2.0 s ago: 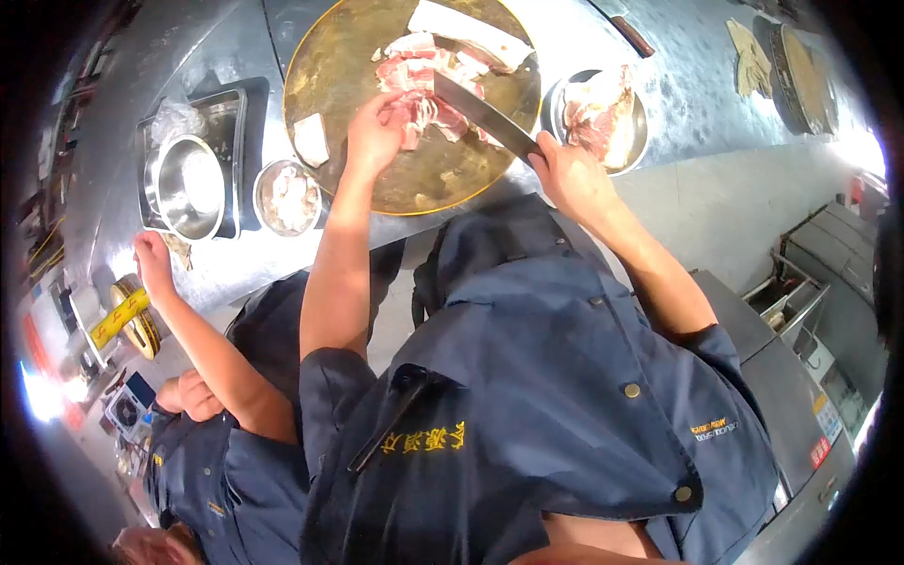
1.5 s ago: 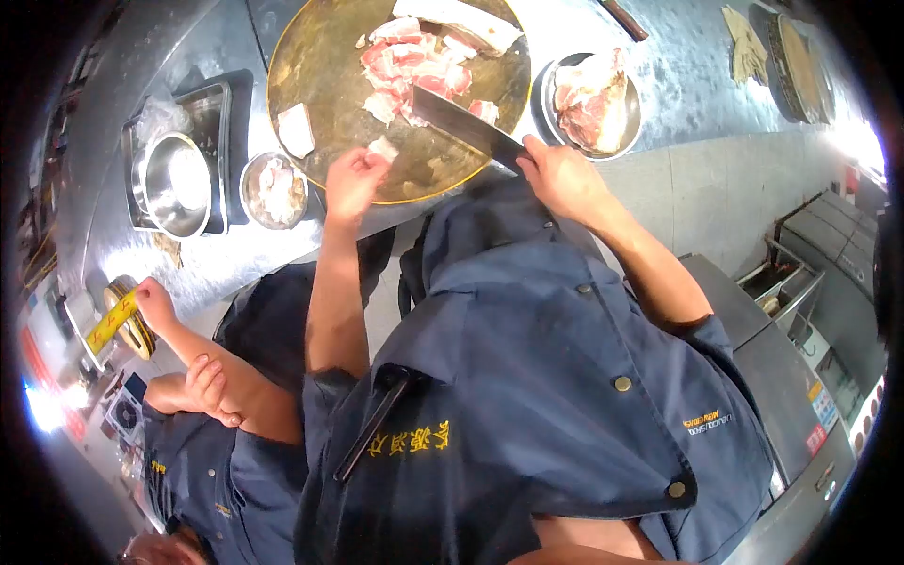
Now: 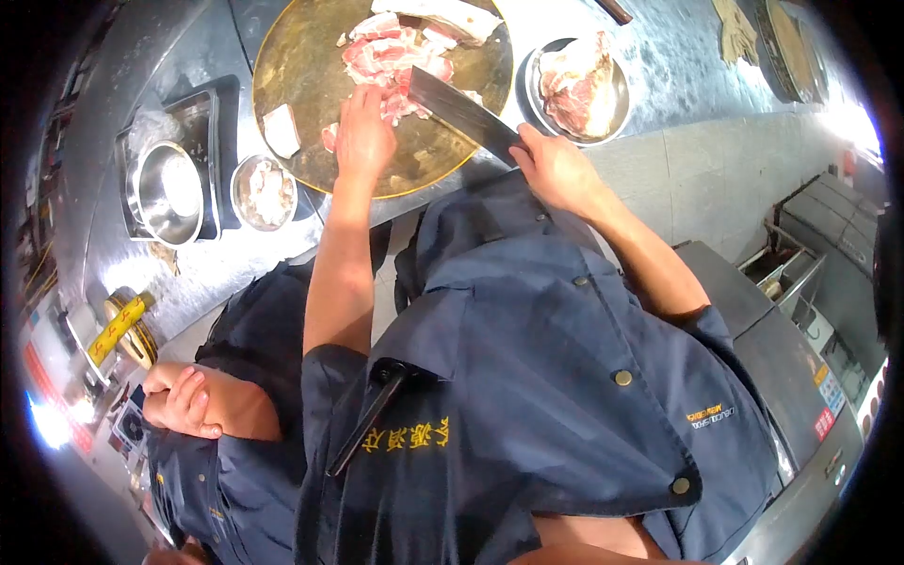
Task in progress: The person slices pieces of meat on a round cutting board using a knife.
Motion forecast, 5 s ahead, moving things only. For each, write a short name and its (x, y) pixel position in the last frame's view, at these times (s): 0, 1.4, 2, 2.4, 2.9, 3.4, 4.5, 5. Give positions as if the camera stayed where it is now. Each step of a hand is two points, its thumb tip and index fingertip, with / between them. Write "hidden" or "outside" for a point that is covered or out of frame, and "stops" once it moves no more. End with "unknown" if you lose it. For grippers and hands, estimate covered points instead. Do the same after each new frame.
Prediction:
steel cleaver: (470, 119) (438, 133) (485, 115) (441, 181) (374, 152) (388, 99) (336, 112) (371, 109)
small block of pork belly: (281, 130) (281, 130) (281, 130) (270, 140) (255, 153) (330, 134) (349, 130) (349, 125)
left hand: (385, 113)/(384, 92) (348, 138)/(348, 135) (400, 105)/(394, 100) (291, 83)/(256, 72) (268, 144)/(232, 148) (347, 137)/(322, 123) (350, 141)/(357, 126) (352, 143)/(354, 130)
right hand: (516, 152)/(526, 144) (495, 164)/(506, 153) (528, 155)/(539, 146) (493, 185)/(496, 175) (437, 156)/(435, 147) (437, 132)/(441, 115) (394, 121)/(400, 113) (429, 120)/(444, 114)

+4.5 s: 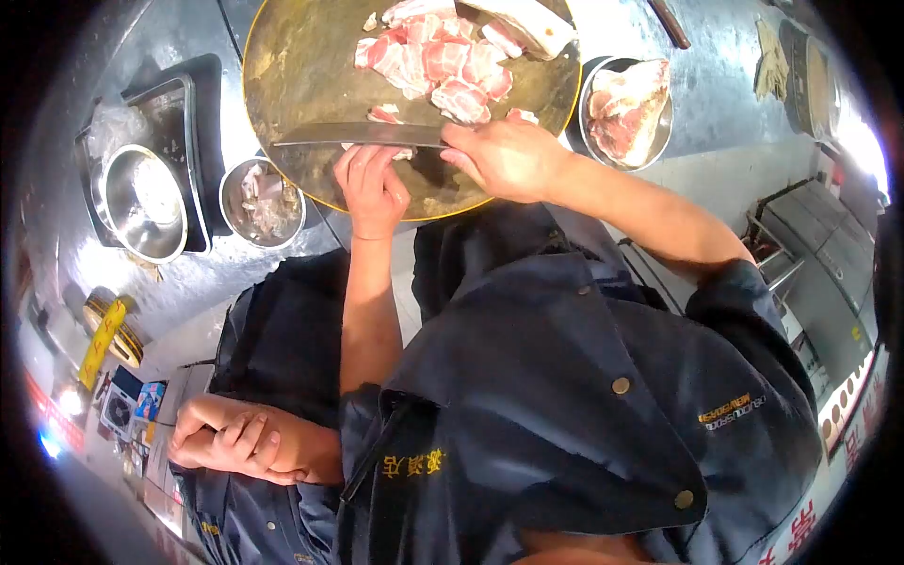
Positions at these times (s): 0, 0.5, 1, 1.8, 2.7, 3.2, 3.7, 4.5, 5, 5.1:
steel cleaver: (374, 134) (435, 149) (435, 106) (400, 141) (350, 134) (350, 134) (342, 140) (378, 160) stops
small block of pork belly: (384, 150) (385, 145) (387, 141) (373, 146) (370, 147) (376, 155) (360, 148) hidden hidden hidden
left hand: (383, 161)/(396, 147) (384, 162)/(389, 149) (395, 154)/(380, 130) (389, 153)/(386, 136) (389, 157)/(384, 146) (386, 153)/(381, 146) (379, 164)/(374, 153) stops
right hand: (454, 158)/(458, 143) (517, 187)/(526, 171) (507, 139)/(511, 131) (467, 176)/(481, 163) (419, 159)/(435, 144) (418, 162)/(440, 149) (405, 160)/(426, 147) (456, 191)/(477, 175) (451, 191)/(471, 175) (457, 185)/(475, 172)

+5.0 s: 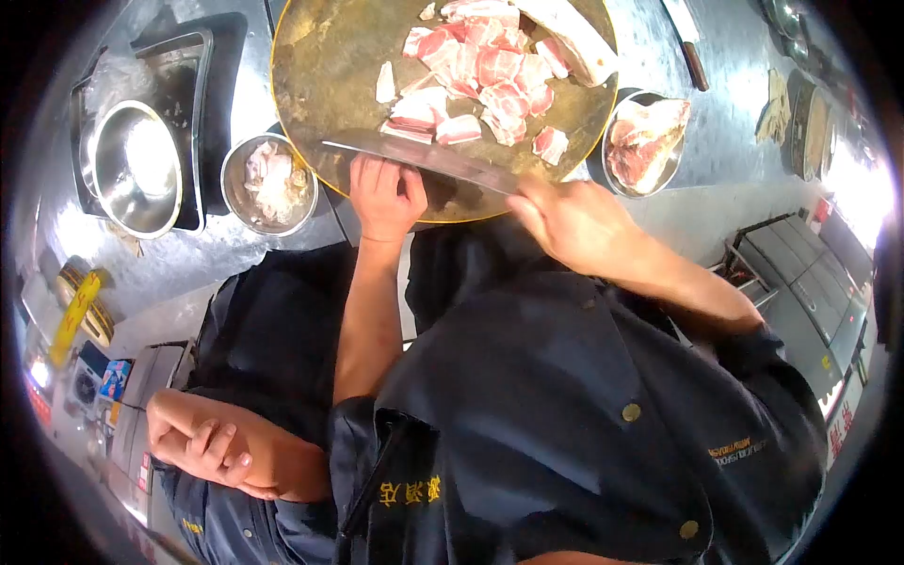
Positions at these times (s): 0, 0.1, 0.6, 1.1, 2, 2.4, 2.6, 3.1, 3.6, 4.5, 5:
steel cleaver: (434, 160) (423, 154) (400, 149) (392, 149) (409, 143) (444, 133) (459, 148) (407, 122) (380, 122) (373, 125) (361, 127)
small block of pork belly: hidden hidden hidden hidden (393, 161) (405, 135) (404, 137) (400, 141) hidden hidden hidden
left hand: (407, 161)/(404, 151) (407, 163)/(405, 153) (403, 163)/(403, 156) (404, 165)/(402, 158) (407, 160)/(383, 156) (418, 154)/(420, 145) (414, 151)/(417, 141) (414, 150)/(414, 144) (414, 154)/(416, 144) (405, 154)/(404, 146) (399, 151)/(395, 143)
right hand: (502, 202)/(517, 187) (502, 196)/(517, 184) (476, 186)/(494, 175) (467, 180)/(478, 165) (490, 173)/(499, 163) (509, 168)/(524, 164) (535, 192)/(548, 182) (479, 158)/(493, 148) (452, 155)/(468, 144) (442, 155)/(452, 141) (440, 155)/(452, 145)

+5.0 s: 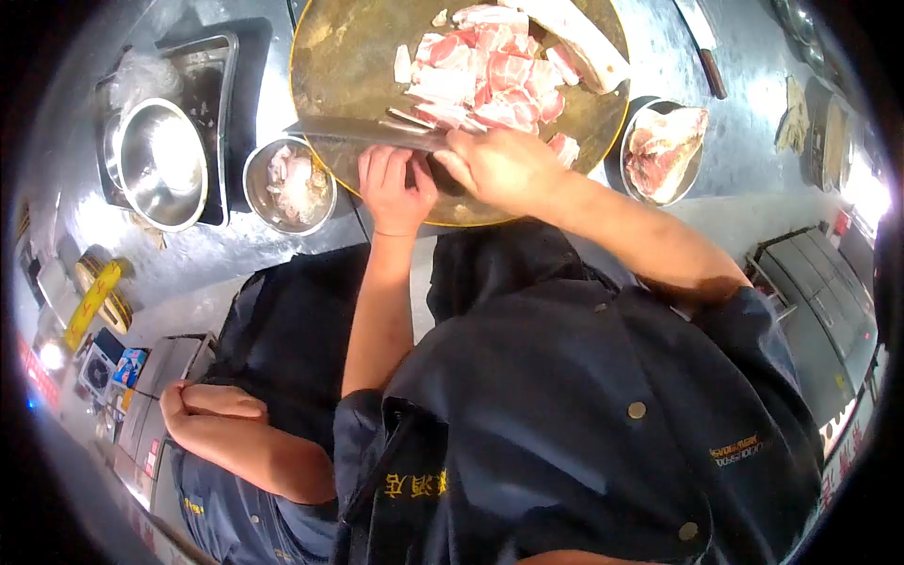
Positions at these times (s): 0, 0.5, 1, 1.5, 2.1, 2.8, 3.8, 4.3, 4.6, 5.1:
steel cleaver: (376, 133) (373, 133) (368, 132) (406, 149) (418, 149) (393, 150) (388, 134) (367, 124) (433, 168) (467, 142)
small block of pork belly: hidden hidden hidden hidden hidden (382, 161) (390, 156) (385, 154) (352, 167) (435, 150)
left hand: (414, 157)/(410, 149) (411, 154)/(403, 151) (406, 153)/(400, 147) (405, 154)/(398, 139) (403, 158)/(398, 146) (392, 161)/(376, 154) (403, 149)/(386, 143) (399, 152)/(361, 143) (361, 170)/(339, 171) (436, 167)/(439, 154)
right hand: (451, 162)/(464, 152) (439, 160)/(456, 151) (431, 160)/(445, 148) (477, 181)/(496, 172) (493, 186)/(509, 180) (462, 177)/(478, 174) (453, 162)/(462, 159) (421, 150)/(441, 143) (503, 196)/(520, 191) (531, 185)/(536, 176)

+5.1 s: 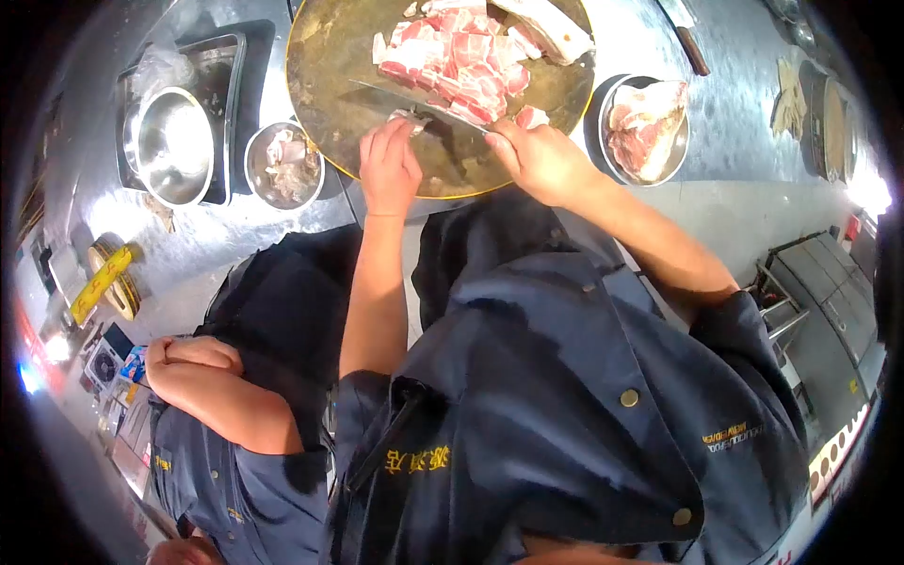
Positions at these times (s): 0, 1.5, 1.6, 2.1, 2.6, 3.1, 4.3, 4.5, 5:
steel cleaver: (429, 109) (426, 125) (391, 114) (398, 111) (421, 122) (397, 112) (598, 88) (650, 109) (597, 175)
long slab of pork belly: (544, 23) (544, 23) (544, 23) (544, 23) (544, 23) (544, 23) (544, 23) (573, 21) outside
pile of pork slices: (452, 59) (452, 59) (452, 59) (452, 59) (452, 59) (452, 59) (490, 65) (525, 55) (525, 55)
left hand: (408, 138)/(410, 126) (403, 137)/(400, 128) (404, 140)/(401, 132) (403, 136)/(401, 129) (404, 137)/(402, 130) (404, 137)/(403, 129) (431, 63)/(424, 42) (517, 38)/outside outside
right hand: (490, 143)/(500, 140) (484, 157)/(502, 165) (448, 144)/(465, 147) (457, 144)/(472, 151) (480, 153)/(495, 165) (447, 138)/(463, 151) (646, 134)/(601, 165) (684, 165)/(648, 182) (632, 217)/(625, 222)

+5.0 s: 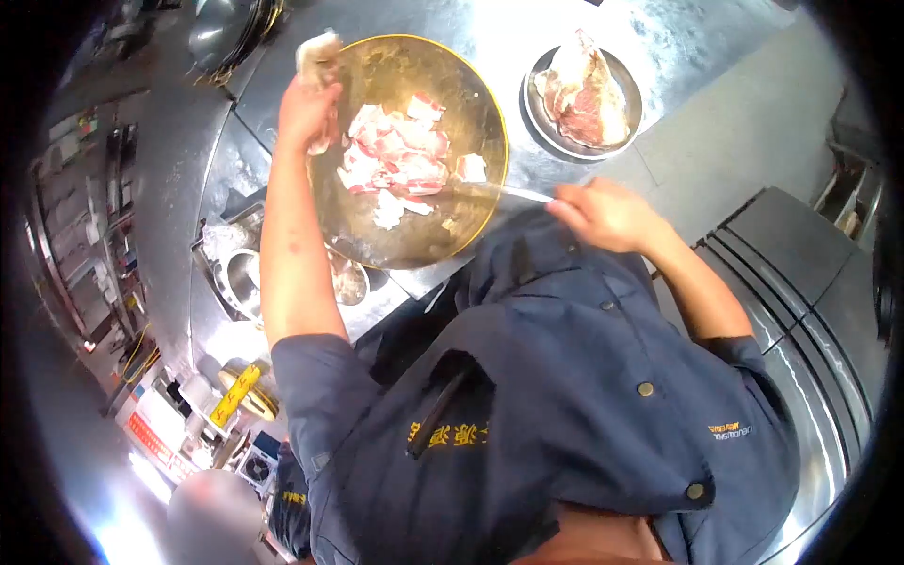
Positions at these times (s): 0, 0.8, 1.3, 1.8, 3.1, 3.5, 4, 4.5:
steel cleaver: (504, 191) (421, 179) (450, 189) (443, 170) (459, 176) (470, 180) (476, 143) (485, 181)
long slab of pork belly: (318, 85) (310, 229) (267, 204) stops
pile of pork slices: (395, 153) (395, 153) (381, 139) (383, 146) (387, 121) (390, 123) (381, 125) (381, 125)
left hand: (334, 88)/(328, 76) (321, 187)/(297, 181) (382, 138)/(378, 124) (365, 152)/(352, 136) (362, 117)/(356, 97) (339, 99)/(333, 104) (441, 150)/(432, 139) (405, 188)/(391, 185)
right hand: (553, 207)/(565, 211) (481, 179)/(507, 161) (505, 199)/(528, 185) (501, 184)/(527, 168) (510, 194)/(537, 177) (521, 203)/(544, 186) (515, 182)/(539, 157) (542, 204)/(548, 191)

